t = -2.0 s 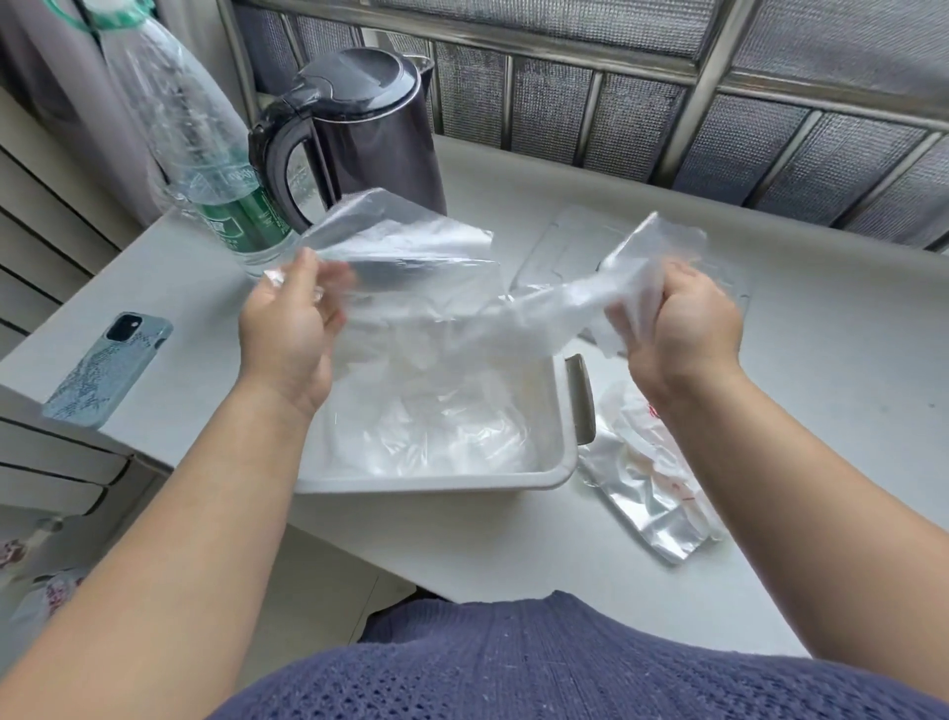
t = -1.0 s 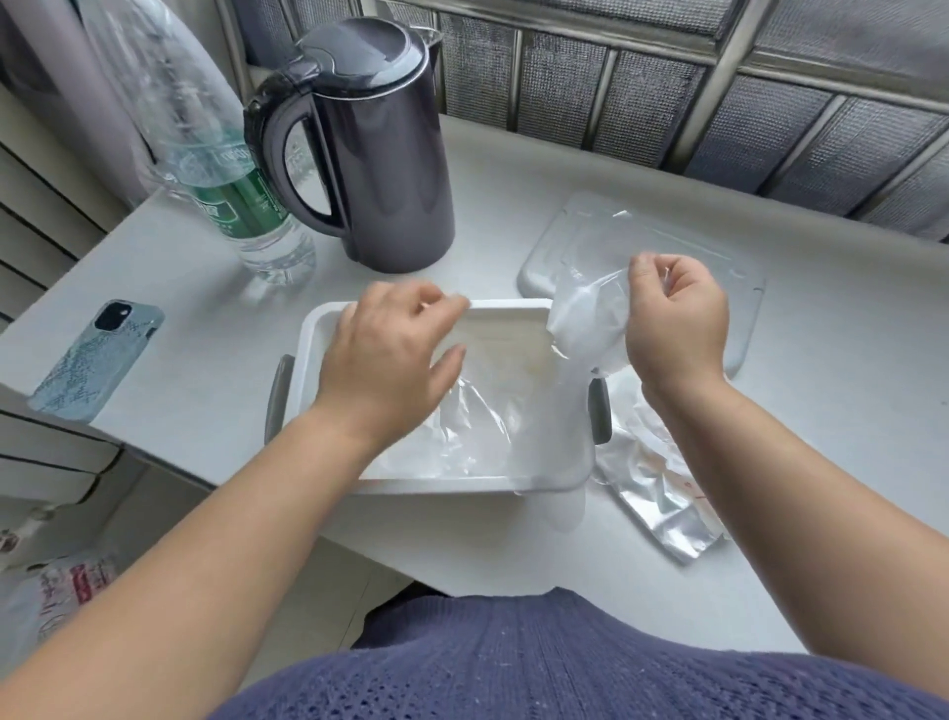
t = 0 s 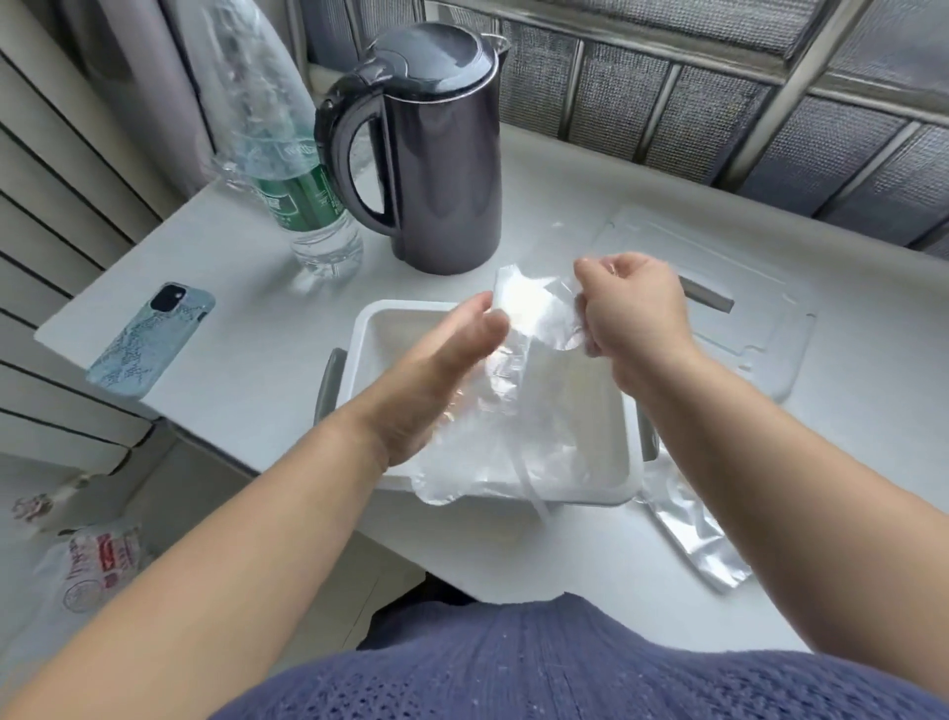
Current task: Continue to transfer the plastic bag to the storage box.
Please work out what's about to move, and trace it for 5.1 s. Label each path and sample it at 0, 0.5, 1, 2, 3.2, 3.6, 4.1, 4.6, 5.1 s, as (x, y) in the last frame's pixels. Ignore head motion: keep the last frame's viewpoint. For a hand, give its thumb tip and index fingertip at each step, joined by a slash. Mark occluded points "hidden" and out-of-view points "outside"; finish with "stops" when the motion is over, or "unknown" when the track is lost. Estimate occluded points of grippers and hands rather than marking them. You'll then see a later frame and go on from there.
clear plastic glove: (504, 386) (464, 396) (487, 429) (462, 414) (462, 414) (462, 414) (462, 414) (462, 414) hidden
clear plastic glove: hidden hidden hidden hidden (834, 519) outside (943, 554) outside (795, 431)
plastic glove packet with red print: (697, 512) (697, 512) (697, 512) (697, 512) (773, 486) (781, 491) (839, 528) (839, 528) (764, 495)
left hand: (522, 320)/(510, 297) (376, 287)/(361, 252) (492, 433)/(476, 430) (614, 369)/(614, 349) (672, 483)/(685, 487) (718, 436)/(737, 441) (729, 479)/(747, 464) (736, 448)/(752, 460) (585, 344)/(586, 324)
right hand: (583, 266)/(579, 277) (567, 330)/(557, 349) (582, 395)/(563, 392) (692, 365)/(679, 359) (766, 488)/(748, 497) (777, 457)/(783, 465) (758, 445)/(756, 460) (759, 453)/(750, 468) (787, 448)/(798, 423)

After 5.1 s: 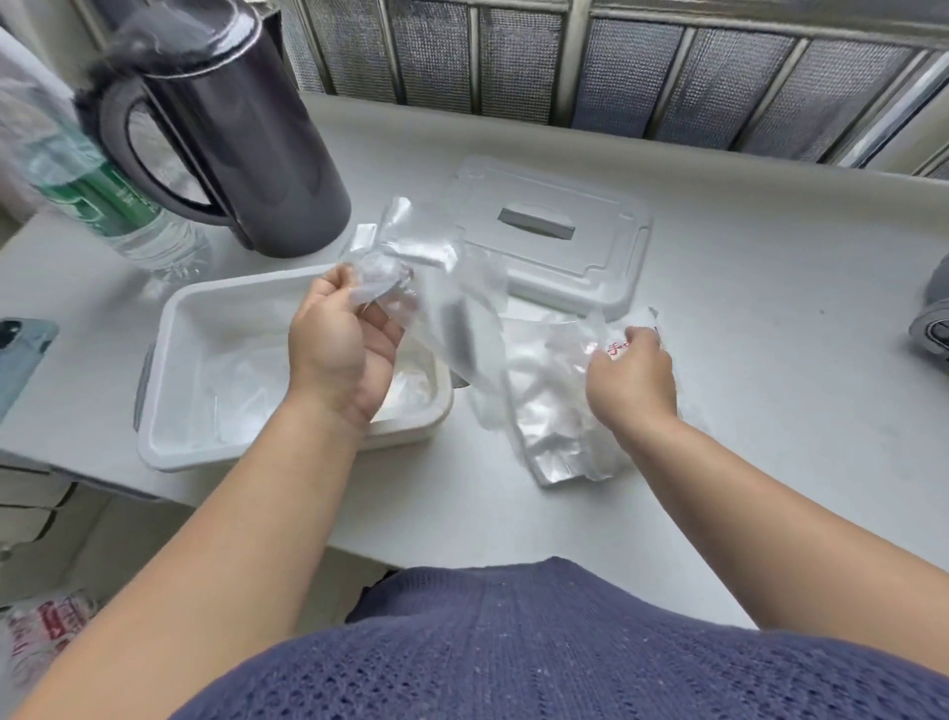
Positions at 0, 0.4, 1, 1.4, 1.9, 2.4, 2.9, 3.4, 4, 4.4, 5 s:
clear plastic glove: (445, 297) (245, 292) outside (125, 366) (207, 376) (236, 366) (227, 365) (227, 365) hidden hidden hidden
clear plastic glove: hidden hidden hidden hidden hidden hidden hidden (533, 366) (351, 297) (297, 349) (303, 321)
plastic glove packet with red print: (593, 393) (570, 375) stops
left hand: (378, 283)/(374, 263) (269, 282)/(278, 261) (26, 289)/(71, 246) (183, 317)/(194, 293) (305, 429)/(334, 389) (340, 409)/(350, 380) (305, 402)/(320, 371) (431, 352)/(435, 354) (331, 280)/(346, 270) (266, 353)/(268, 344) (287, 314)/(270, 240)
right hand: (607, 346)/(621, 323) (384, 320)/(425, 265) (282, 344)/(292, 303) (355, 338)/(367, 301) (364, 336)/(360, 322) (353, 371)/(358, 367) (364, 351)/(358, 347) (571, 349)/(563, 355) (420, 257)/(392, 217) (293, 266)/(296, 262) (260, 269)/(262, 263)

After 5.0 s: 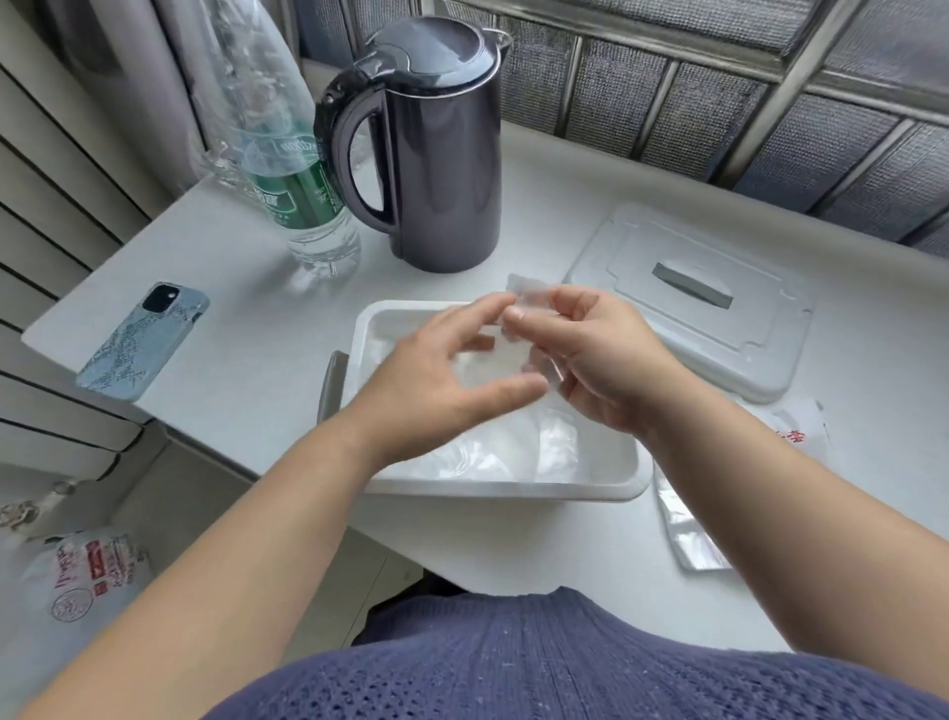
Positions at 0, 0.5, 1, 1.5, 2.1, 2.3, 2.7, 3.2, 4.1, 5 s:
clear plastic glove: (526, 371) (532, 398) (519, 412) (502, 412) (536, 439) (507, 406) (487, 410) (479, 427) (420, 400) (420, 400)
plastic glove packet with red print: (756, 453) (756, 453) (756, 453) (756, 453) (756, 453) (756, 453) (756, 453) (756, 453) (756, 453) (823, 490)
left hand: (555, 377)/(531, 291) (549, 360)/(529, 318) (537, 373)/(526, 327) (488, 327)/(489, 316) (524, 358)/(532, 342) (453, 315)/(461, 340) (440, 306)/(440, 268) (428, 455)/(434, 393) (694, 426)/(678, 412) (688, 468)/(697, 469)
right hand: (500, 312)/(494, 304) (505, 321)/(478, 317) (506, 379)/(481, 330) (506, 381)/(500, 329) (548, 405)/(476, 333) (537, 372)/(519, 325) (564, 353)/(558, 323) (530, 462)/(521, 402) (712, 383)/(703, 378) (754, 467)/(749, 461)

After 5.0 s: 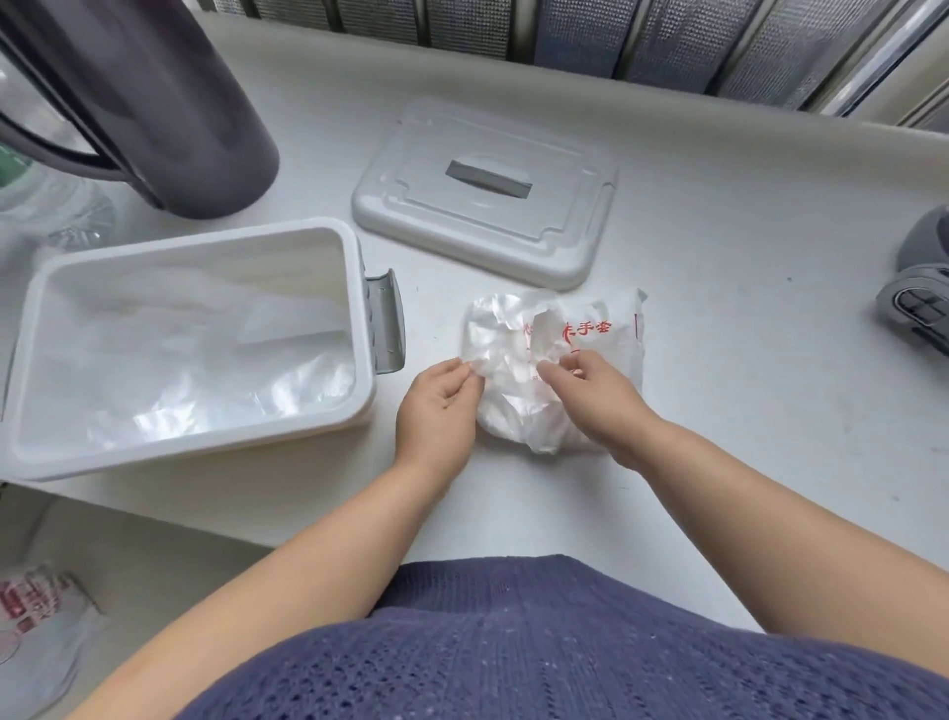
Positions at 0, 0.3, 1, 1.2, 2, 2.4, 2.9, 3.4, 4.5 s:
clear plastic glove: (501, 371) (510, 363) (517, 335) (525, 332) (250, 259) (176, 298) (197, 320) (286, 365) (277, 376)
plastic glove packet with red print: (571, 364) (582, 364) (582, 364) (590, 359) (574, 339) stops
left hand: (477, 372)/(492, 371) (482, 369)/(490, 360) (476, 340)/(490, 344) (481, 325)/(496, 329) (160, 275)/(159, 254) (61, 304)/(81, 275) (162, 317)/(120, 245) (200, 335)/(228, 312) (232, 418)/(201, 352)
right hand: (541, 356)/(555, 351) (523, 355)/(544, 340) (496, 372)/(507, 363) (540, 353)/(557, 376) (250, 253)/(329, 210) (138, 312)/(240, 236) (191, 304)/(172, 289) (295, 323)/(305, 269) (319, 352)/(314, 332)

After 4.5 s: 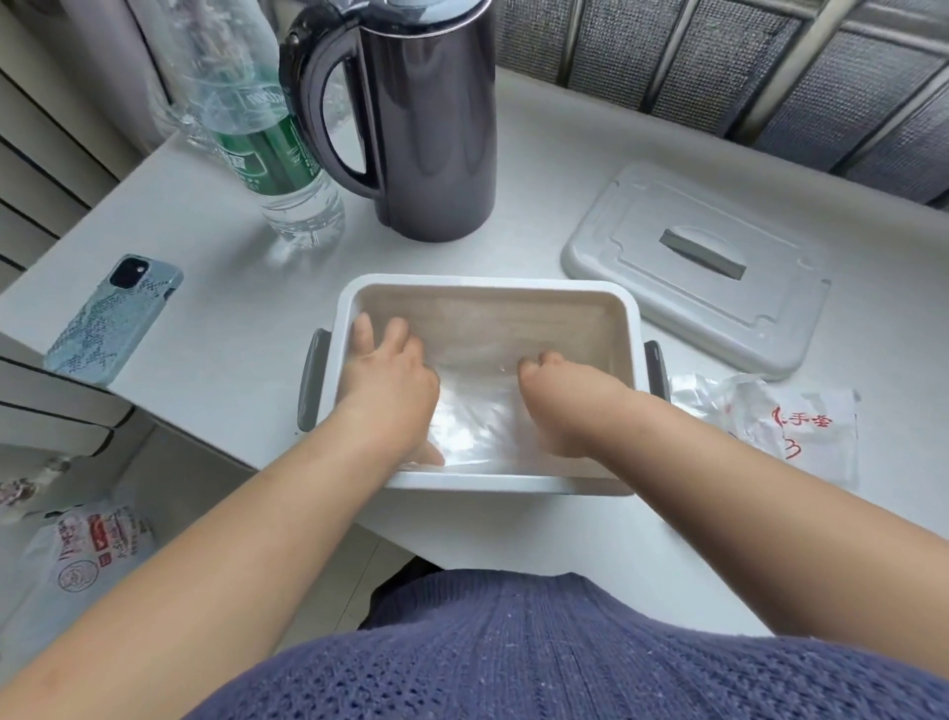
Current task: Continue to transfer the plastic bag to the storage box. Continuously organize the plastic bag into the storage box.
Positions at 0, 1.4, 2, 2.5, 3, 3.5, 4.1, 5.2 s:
clear plastic glove: (477, 408) (409, 388) (409, 388) hidden hidden hidden hidden hidden
clear plastic glove: hidden (815, 450) (763, 356) (505, 332) (495, 379) (479, 412) (489, 420) (469, 417)
plastic glove packet with red print: (781, 435) (819, 464) (772, 445) stops
left hand: (449, 446)/(421, 373) (740, 453)/(747, 444) (643, 292)/(662, 284) (441, 314)/(430, 276) (519, 397)/(497, 306) (431, 317)/(434, 275) (484, 425)/(484, 417) (746, 432)/(741, 404)
right hand: (550, 402)/(534, 378) (722, 483)/(731, 426) (754, 327)/(744, 354) (501, 338)/(505, 318) (483, 355)/(482, 317) (543, 363)/(552, 312) (523, 412)/(514, 407) (745, 399)/(730, 374)

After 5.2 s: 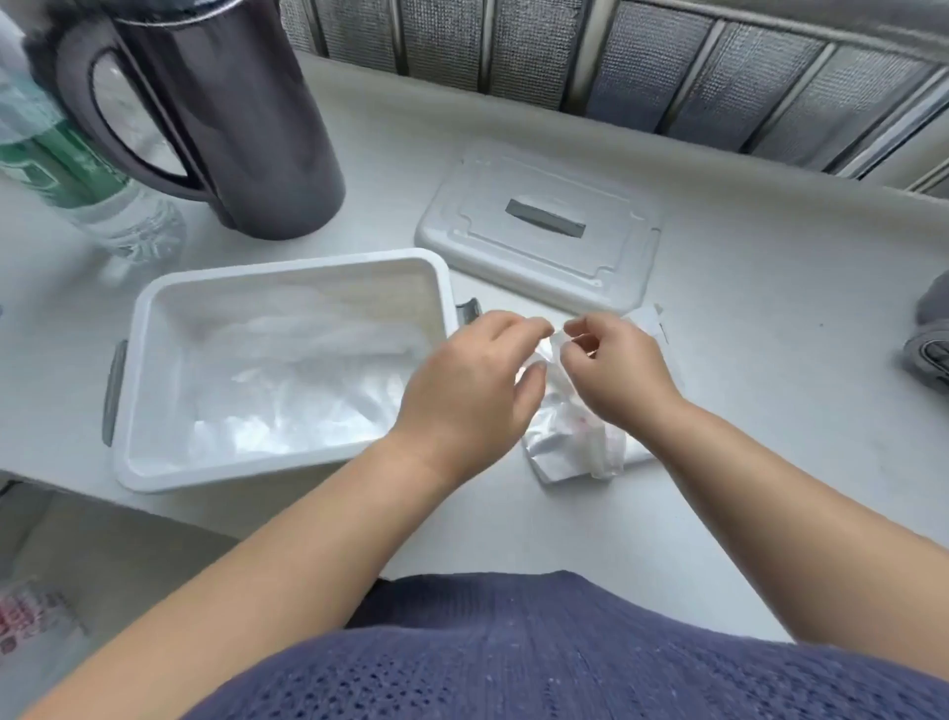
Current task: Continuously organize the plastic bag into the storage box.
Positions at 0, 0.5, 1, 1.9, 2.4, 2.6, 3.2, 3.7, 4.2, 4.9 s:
clear plastic glove: hidden hidden (548, 426) (582, 315) (387, 252) (353, 298) (382, 354) (332, 306) (377, 377) (378, 389)
white storage box: (289, 371) (283, 387) (284, 387) (284, 387) (302, 375) (310, 348) (350, 352) stops
plastic glove packet with red print: (608, 408) (628, 384) (626, 395) stops
left hand: (541, 365)/(547, 342) (556, 450)/(558, 425) (534, 427)/(525, 395) (513, 262)/(545, 280) (394, 412)/(402, 398) (389, 419)/(419, 411) (369, 360)/(363, 290) (237, 243)/(247, 225) (345, 368)/(360, 361) (337, 411)/(353, 361)
right hand: (571, 341)/(562, 321) (596, 417)/(590, 387) (587, 423)/(586, 395) (572, 364)/(570, 387) (430, 313)/(392, 289) (417, 347)/(368, 337) (382, 347)/(373, 332) (423, 261)/(400, 248) (453, 354)/(441, 368) (421, 413)/(427, 346)

